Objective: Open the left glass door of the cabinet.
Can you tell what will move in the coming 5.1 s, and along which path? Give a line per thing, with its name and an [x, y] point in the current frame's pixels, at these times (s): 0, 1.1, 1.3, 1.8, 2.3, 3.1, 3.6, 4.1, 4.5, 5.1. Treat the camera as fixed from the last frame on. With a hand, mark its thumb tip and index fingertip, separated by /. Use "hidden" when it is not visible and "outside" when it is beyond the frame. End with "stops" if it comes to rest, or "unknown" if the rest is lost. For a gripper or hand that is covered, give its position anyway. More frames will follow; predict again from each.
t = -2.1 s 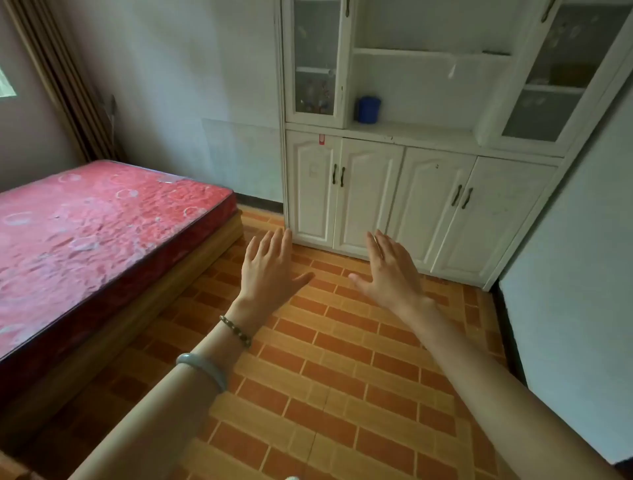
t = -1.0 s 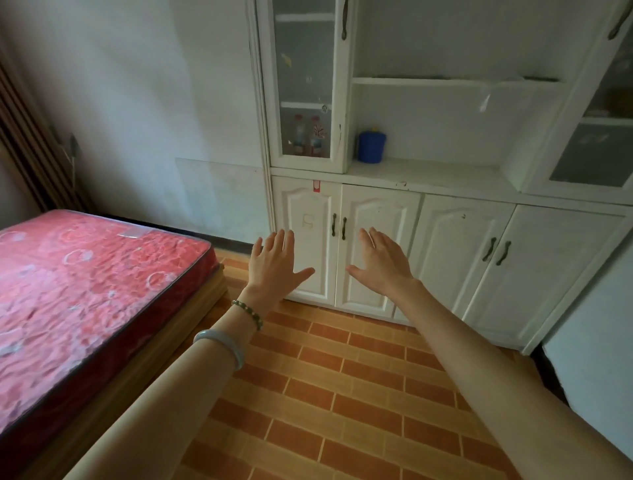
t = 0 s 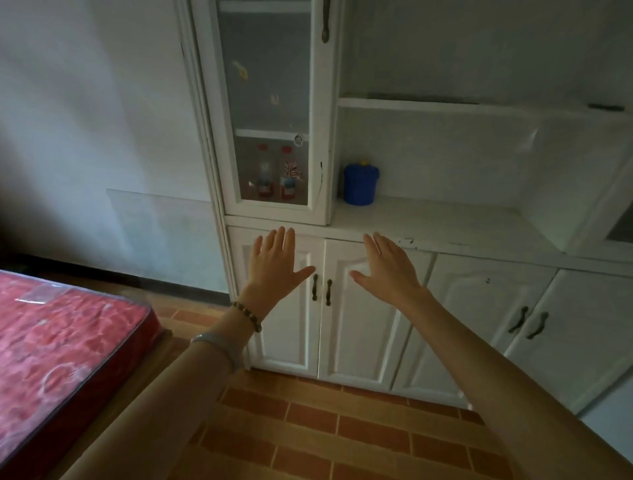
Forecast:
white-framed glass cabinet door: [267, 84] [267, 84] [267, 84] [267, 84] [267, 84] outside outside outside outside outside
left hand: [314, 266]/[288, 226] [319, 179]/[303, 152] [327, 149]/[311, 119] [329, 62]/[309, 19] [333, 20]/outside [327, 13]/outside outside outside outside outside
right hand: [350, 269]/[367, 231] [342, 183]/[355, 155] [348, 153]/[362, 124] [355, 69]/[371, 31] [365, 39]/outside [363, 39]/outside [355, 38]/outside [299, 26]/outside [270, 17]/outside [213, 18]/outside

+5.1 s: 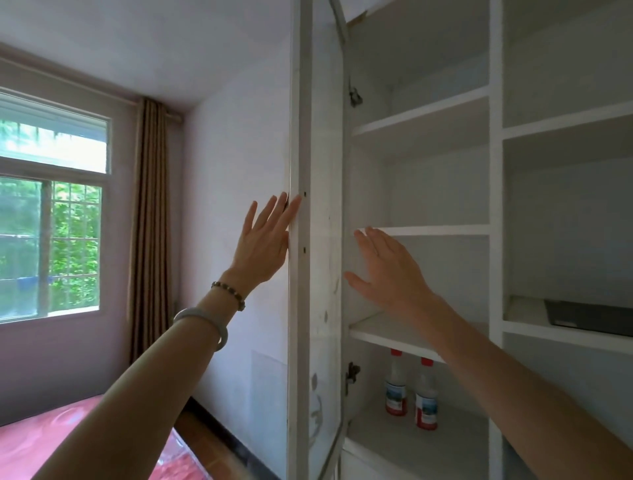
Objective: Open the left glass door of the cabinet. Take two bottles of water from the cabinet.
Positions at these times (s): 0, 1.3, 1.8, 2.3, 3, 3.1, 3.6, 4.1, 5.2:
white-framed glass cabinet door: [322, 233] [295, 236] [304, 340] stops
red-capped water bottle: [396, 384] [396, 384] [396, 384] [396, 384] [396, 384] [393, 375] [393, 375] [393, 379] [395, 452]
red-capped water bottle: [426, 396] [426, 396] [426, 396] [426, 396] [426, 396] [420, 386] [419, 388] [423, 390] [438, 463]
left hand: [284, 229]/[294, 197] [240, 248]/[250, 207] [360, 338]/[352, 300] [415, 441]/[406, 398] [402, 399]/[384, 375] [406, 398]/[387, 375] [404, 399]/[392, 386] [403, 408]/[391, 392] outside/[376, 451]
right hand: [344, 270]/[358, 227] [321, 274]/[334, 234] [395, 345]/[405, 306] [440, 442]/[450, 405] [416, 406]/[434, 391] [414, 406]/[431, 395] [414, 409]/[428, 399] [413, 412]/[432, 403] outside/[439, 468]

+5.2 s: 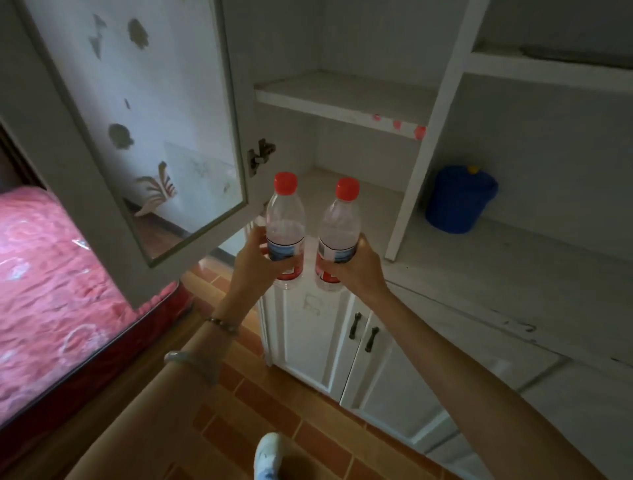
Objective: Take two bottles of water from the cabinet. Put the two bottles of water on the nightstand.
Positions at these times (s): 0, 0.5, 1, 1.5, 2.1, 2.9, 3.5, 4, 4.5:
red-capped water bottle: [286, 231] [135, 305] outside hidden hidden hidden hidden hidden hidden
red-capped water bottle: [338, 236] [219, 278] outside hidden hidden hidden hidden hidden hidden
left hand: [301, 259]/[276, 230] [178, 322]/[134, 298] outside unknown
right hand: [316, 263]/[341, 238] [200, 318]/[226, 273] outside unknown

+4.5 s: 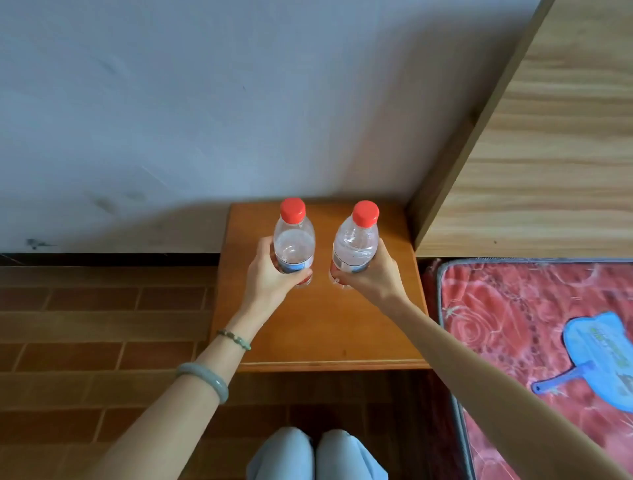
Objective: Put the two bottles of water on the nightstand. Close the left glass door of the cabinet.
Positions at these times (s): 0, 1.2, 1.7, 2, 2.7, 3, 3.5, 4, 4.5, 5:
red-capped water bottle: [294, 243] [296, 257] [296, 257] [296, 257] hidden hidden hidden hidden hidden hidden
red-capped water bottle: [355, 244] [352, 265] [352, 265] [352, 265] hidden hidden hidden hidden hidden hidden
left hand: [312, 271]/[283, 239] [297, 273]/[258, 217] [190, 155]/outside unknown
right hand: [329, 273]/[354, 239] [343, 279]/[382, 220] [312, 102]/outside unknown

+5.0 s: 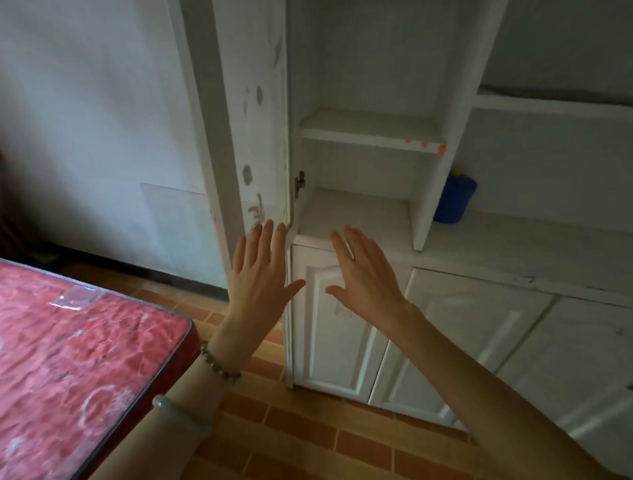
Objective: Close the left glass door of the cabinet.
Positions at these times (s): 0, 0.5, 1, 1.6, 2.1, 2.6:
white-framed glass cabinet door: [249, 109] [249, 109] [273, 114] [370, 126] [380, 110] [375, 107]
left hand: [305, 282]/[278, 225] [241, 248]/[191, 214] [261, 254]/[218, 215] [387, 244]/[362, 208] [426, 226]/[420, 186] [430, 207]/[433, 169]
right hand: [324, 289]/[333, 229] [270, 259]/[269, 201] [303, 258]/[301, 202] [410, 264]/[417, 212] [449, 247]/[465, 199] [443, 221]/[461, 180]

